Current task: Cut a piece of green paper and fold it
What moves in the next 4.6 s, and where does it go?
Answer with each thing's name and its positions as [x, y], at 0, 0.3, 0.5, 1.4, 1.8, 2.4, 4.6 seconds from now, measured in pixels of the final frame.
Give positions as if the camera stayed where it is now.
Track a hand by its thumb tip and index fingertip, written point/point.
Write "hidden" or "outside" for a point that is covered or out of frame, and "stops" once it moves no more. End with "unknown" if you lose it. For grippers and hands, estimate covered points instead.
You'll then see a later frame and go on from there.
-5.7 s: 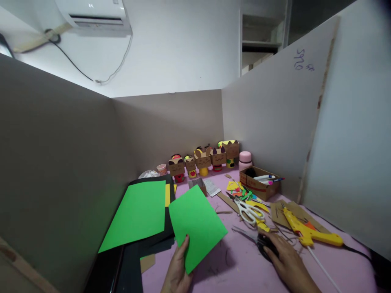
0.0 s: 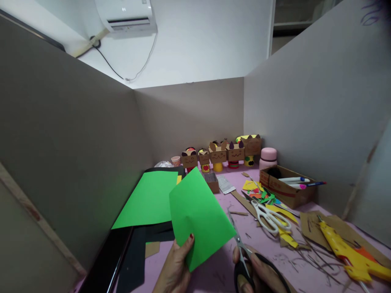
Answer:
folded green paper sheet: [199, 217] [198, 217] [190, 214] outside outside outside outside
black-handled scissors: hidden hidden [247, 261] [267, 246] [255, 238] [256, 240] [295, 276]
left hand: [194, 234]/[191, 223] [193, 233]/[189, 221] [188, 232]/[184, 219] outside outside/[198, 271] outside outside/[230, 287]

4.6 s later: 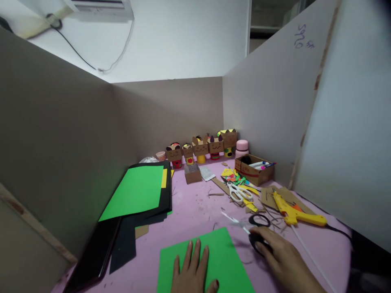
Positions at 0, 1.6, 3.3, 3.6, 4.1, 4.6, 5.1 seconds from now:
folded green paper sheet: [205, 266] [202, 273] [204, 276] stops
black-handled scissors: [252, 230] [276, 269] outside outside outside stops
left hand: [216, 280]/[208, 248] [214, 239]/[215, 222] outside/[253, 266] [248, 292]/[251, 261] [250, 290]/[251, 260] unknown
right hand: [258, 242]/[248, 232] [279, 277]/[278, 272] outside outside outside outside outside

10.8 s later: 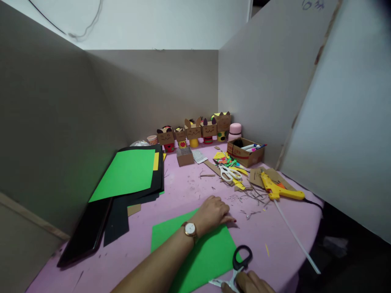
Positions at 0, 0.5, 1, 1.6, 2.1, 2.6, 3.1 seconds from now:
folded green paper sheet: [195, 252] [208, 243] [202, 243] stops
black-handled scissors: hidden hidden hidden [243, 267] [240, 266] [238, 267] [233, 269]
left hand: [238, 225]/[225, 219] [244, 215]/[237, 207] [222, 253]/[230, 232] [223, 262]/[229, 235] [221, 258]/[229, 237] unknown

